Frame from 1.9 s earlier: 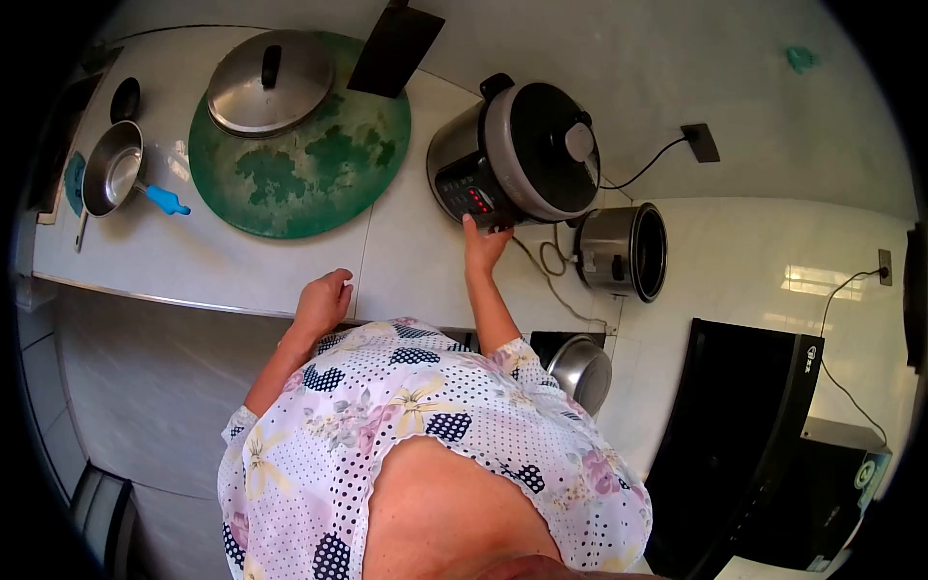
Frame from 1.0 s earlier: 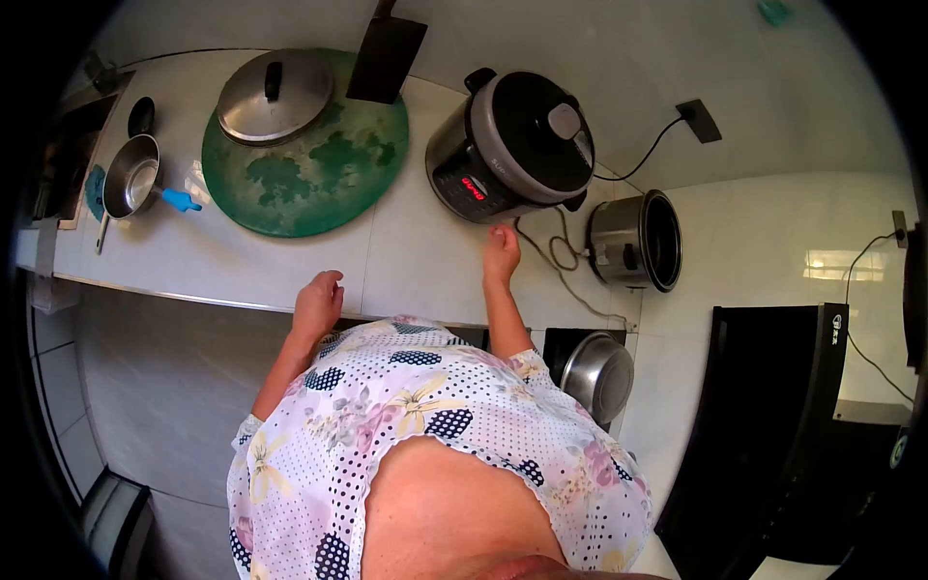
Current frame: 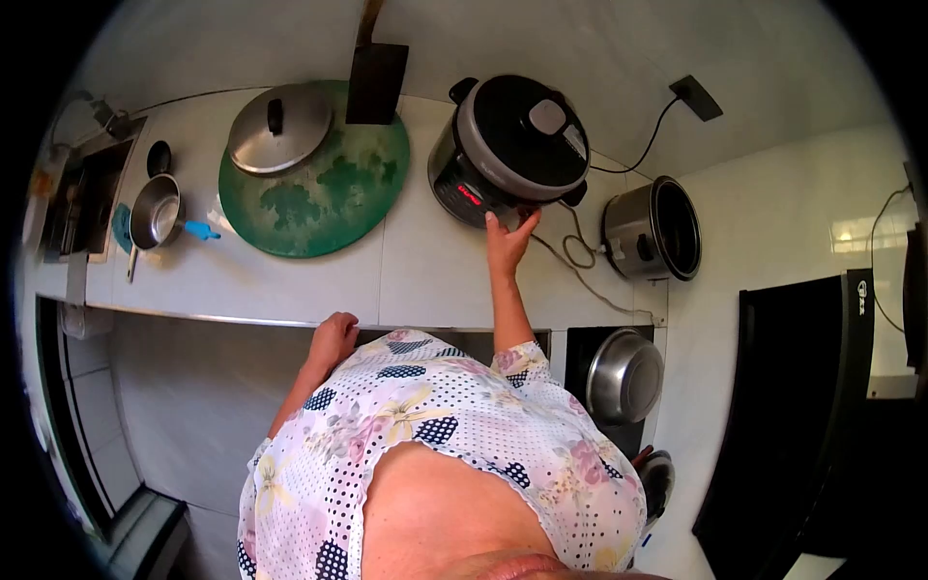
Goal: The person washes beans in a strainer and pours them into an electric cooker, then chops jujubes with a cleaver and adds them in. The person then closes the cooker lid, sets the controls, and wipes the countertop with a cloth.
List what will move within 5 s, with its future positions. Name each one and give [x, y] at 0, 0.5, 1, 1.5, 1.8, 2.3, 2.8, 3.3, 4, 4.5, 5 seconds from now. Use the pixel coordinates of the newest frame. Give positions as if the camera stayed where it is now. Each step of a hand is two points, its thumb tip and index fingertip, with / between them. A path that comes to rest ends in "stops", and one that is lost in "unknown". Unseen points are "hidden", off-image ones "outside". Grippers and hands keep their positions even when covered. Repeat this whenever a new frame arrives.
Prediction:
left hand: [353, 329]/[352, 322] [327, 316]/[329, 311] [340, 321]/[341, 315] [341, 322]/[343, 317] [344, 318]/[345, 313] [338, 318]/[342, 312] [338, 319]/[342, 314] stops

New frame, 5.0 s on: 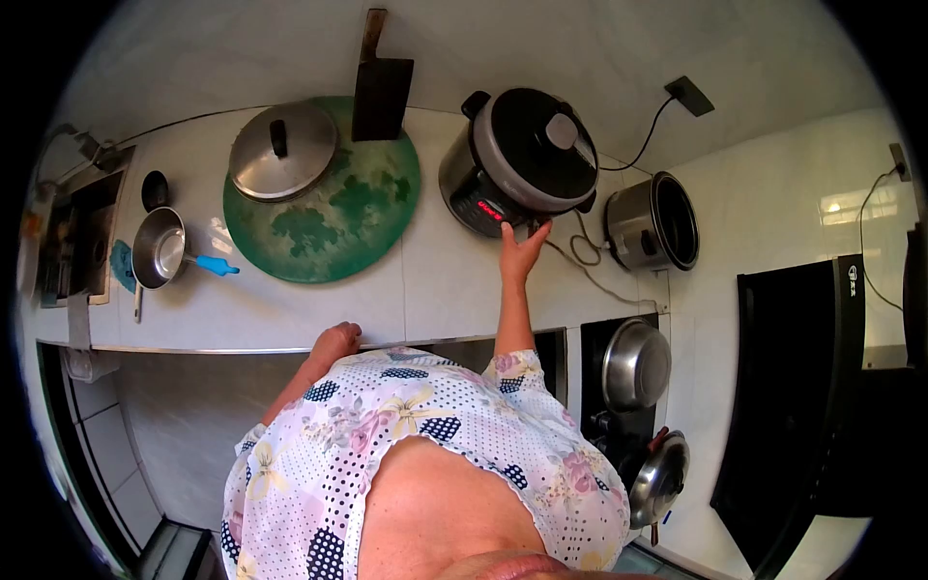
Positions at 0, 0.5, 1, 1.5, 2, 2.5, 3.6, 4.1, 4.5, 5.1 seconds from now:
left hand: [355, 343]/[356, 337] [355, 342]/[358, 335] [356, 340]/[358, 335] [352, 340]/[354, 334] [359, 344]/[359, 339] [360, 344]/[359, 341] [362, 344]/[361, 333] [374, 344]/[365, 342] [404, 352]/[391, 351] [449, 357]/[440, 352]
right hand: [506, 224]/[549, 217] [505, 225]/[552, 214] [504, 231]/[550, 219] [498, 240]/[544, 225] [503, 236]/[545, 225] [502, 237]/[545, 224] [475, 294]/[478, 289] [481, 294]/[478, 293] [510, 289]/[506, 288] [523, 276]/[521, 274]

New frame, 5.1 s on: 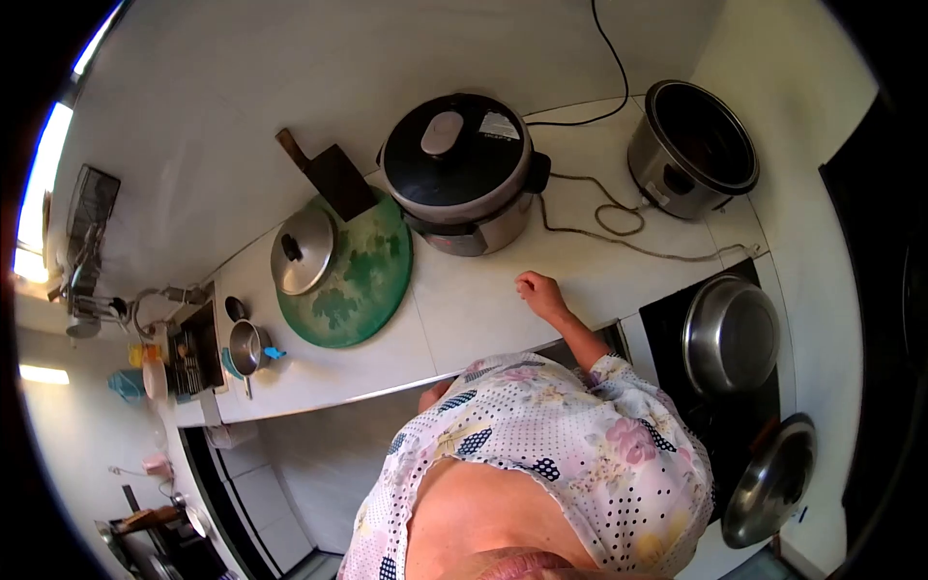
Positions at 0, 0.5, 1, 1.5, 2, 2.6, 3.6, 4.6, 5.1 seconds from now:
teal cleaning cloth: [229, 362] [229, 362] [229, 362] [229, 362] [229, 362] [228, 358] [390, 368] [442, 258] [394, 203]
left hand: [456, 386]/[454, 381] [435, 386]/[433, 385] [369, 385]/[368, 379] [306, 384]/[306, 379] [296, 423]/[296, 423] [238, 363]/[230, 360] [355, 408]/[355, 390] [393, 415]/[395, 400] [374, 424]/[375, 413]
right hand: [520, 284]/[519, 283] [540, 304]/[540, 291] [498, 342]/[503, 322] [481, 360]/[484, 347] [449, 353]/[446, 350] [376, 409]/[377, 403] [407, 357]/[394, 348] [429, 284]/[429, 265] [377, 217]/[395, 201]

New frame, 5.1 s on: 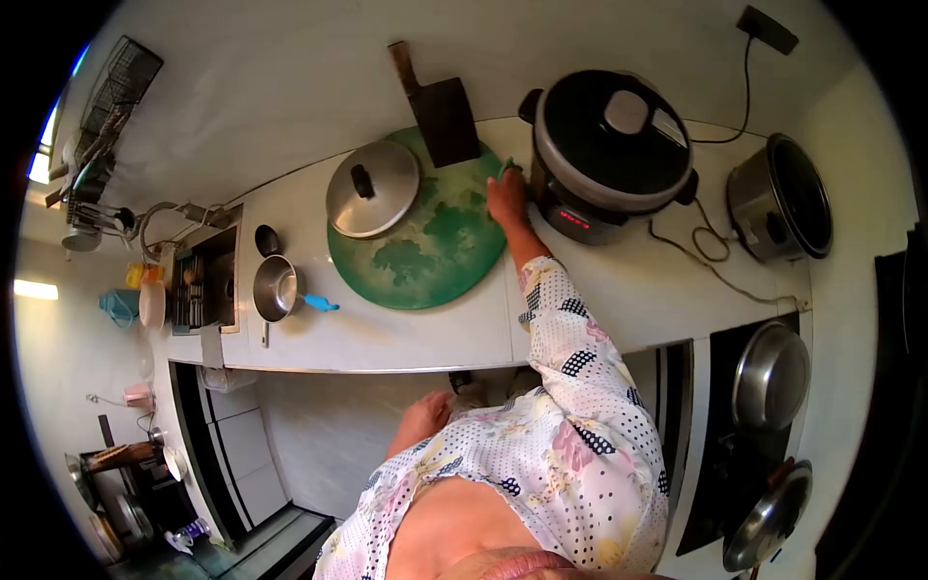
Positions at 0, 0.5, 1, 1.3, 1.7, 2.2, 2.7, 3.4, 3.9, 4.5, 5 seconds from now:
teal cleaning cloth: [509, 170] [506, 275] [581, 311] [474, 305] [504, 313] stops
grey power cord with plug: [708, 264] [708, 264] [708, 264] [708, 264] [708, 264] [704, 262] [685, 266] [749, 244] [764, 263] [768, 280] [739, 272]
left hand: [449, 410]/[451, 396] [417, 407]/[425, 393] [391, 419]/[397, 406] [399, 412]/[403, 397] [447, 373]/[450, 360] [556, 345]/[560, 328] [545, 349]/[545, 331] [582, 339]/[580, 324] [588, 337]/[586, 327] [583, 346]/[580, 337] [596, 345]/[592, 334]
right hand: [489, 179]/[509, 168] [492, 297]/[499, 275] [595, 317]/[610, 307] [471, 327]/[474, 308] [545, 321]/[548, 305] [721, 275]/[734, 263] [761, 295]/[774, 299] [840, 278]/[843, 275] [895, 276]/[886, 248] [865, 242]/[868, 222] [864, 284]/[863, 288]

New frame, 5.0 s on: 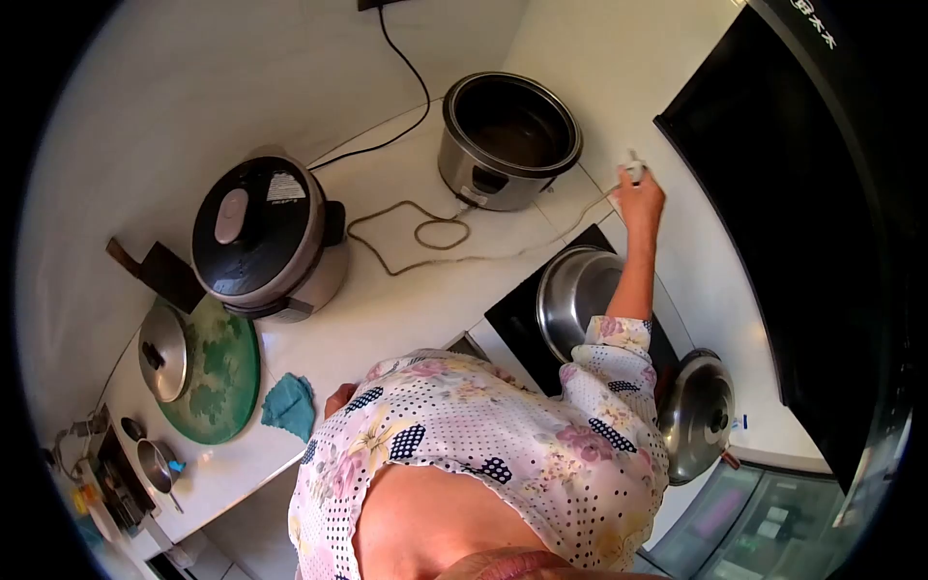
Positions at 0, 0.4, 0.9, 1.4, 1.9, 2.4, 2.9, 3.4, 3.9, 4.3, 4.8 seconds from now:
teal cleaning cloth: [289, 406] [289, 406] [289, 406] [289, 406] [289, 406] [299, 397] [306, 391] [315, 341] [281, 140] outside [306, 80]
grey power cord with plug: [442, 260] [500, 245] [463, 272] [464, 267] [467, 258] [452, 268] [470, 268] [438, 248] [367, 308] [326, 344] [341, 317]
left hand: [362, 394]/[357, 386] [363, 388]/[360, 380] [364, 393]/[361, 384] [356, 397]/[354, 388] [333, 431]/[330, 426] [306, 422]/[291, 403] [322, 406]/[305, 383] [327, 365]/[319, 335] [255, 140]/[251, 126] outside [297, 119]/[316, 103]
right hand: [621, 166]/[626, 171] [730, 187]/[740, 179] [670, 284]/[674, 283] [648, 340]/[630, 336] [622, 321]/[620, 321] [464, 276]/[465, 269] [425, 267]/[433, 249] [402, 255]/[406, 248] [346, 328]/[347, 321] [304, 370]/[298, 365] [326, 333]/[323, 326]

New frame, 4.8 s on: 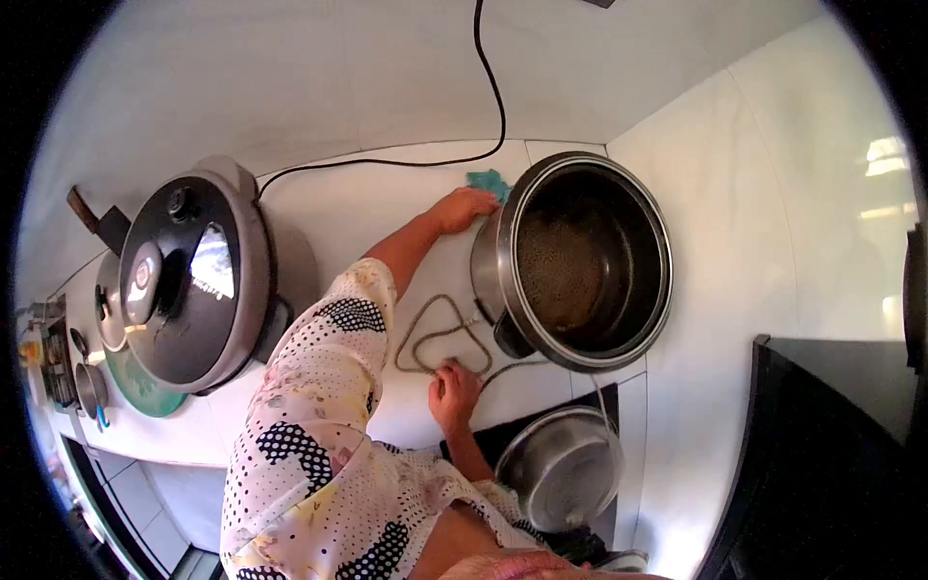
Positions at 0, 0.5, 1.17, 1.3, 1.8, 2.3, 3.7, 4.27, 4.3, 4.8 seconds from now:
teal cleaning cloth: [487, 186] [443, 278] [417, 312] [429, 297] [531, 234] [594, 246] [472, 192] [428, 230] [434, 224] [466, 279]
lidless steel rice cooker: [574, 261] [574, 261] [570, 252] [572, 257] [584, 322] [587, 349] [598, 331] [592, 320] [592, 321] [590, 302]
grey power cord with plug: [455, 370] [505, 348] [505, 371] stops
left hand: [473, 212]/[493, 211] [429, 306]/[440, 301] [406, 332]/[413, 328] [418, 312]/[424, 307] [532, 230]/[533, 226] [591, 258]/[601, 252] [493, 207]/[488, 186] [446, 241]/[440, 225] [452, 232]/[446, 217] [471, 283]/[480, 276]
right hand: [438, 376]/[440, 370] [488, 353]/[493, 345] [629, 286]/[627, 289] [631, 296]/[630, 295] [649, 342]/[649, 341] [649, 352]/[653, 356] [659, 338]/[657, 337] [657, 336]/[652, 334] [657, 336]/[653, 335] [655, 314]/[652, 319]

